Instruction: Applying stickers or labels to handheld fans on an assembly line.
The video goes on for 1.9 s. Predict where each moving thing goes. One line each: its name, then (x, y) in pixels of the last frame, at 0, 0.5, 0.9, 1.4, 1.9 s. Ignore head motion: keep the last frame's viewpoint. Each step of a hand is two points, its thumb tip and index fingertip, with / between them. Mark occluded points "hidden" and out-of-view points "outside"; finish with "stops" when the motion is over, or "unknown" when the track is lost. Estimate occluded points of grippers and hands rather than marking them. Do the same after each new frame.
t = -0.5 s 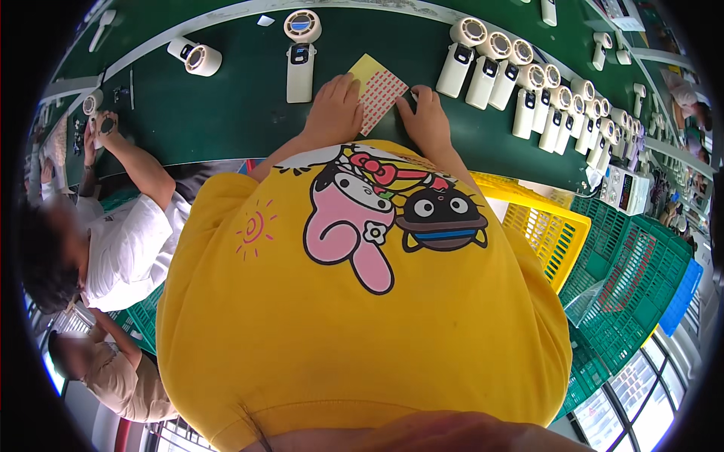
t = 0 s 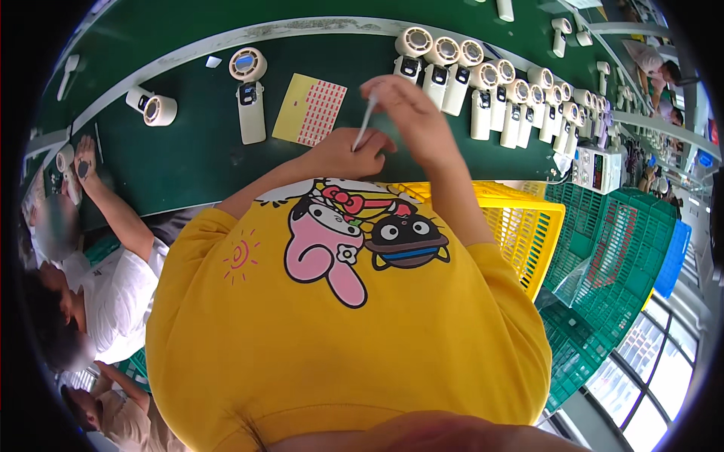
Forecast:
white USB cable: (365, 122) (328, 159) (336, 150) (329, 163) (332, 157)
yellow sheet of red stickers: (309, 110) (320, 97) (325, 95) (339, 107) (346, 105)
left hand: (379, 171)/(382, 160) (326, 162)/(332, 135) (340, 138)/(349, 122) (329, 150)/(338, 143) (334, 145)/(346, 135)
right hand: (384, 91)/(370, 98) (516, 44)/(518, 44) (510, 57)/(511, 56) (503, 48)/(505, 45) (520, 45)/(522, 40)

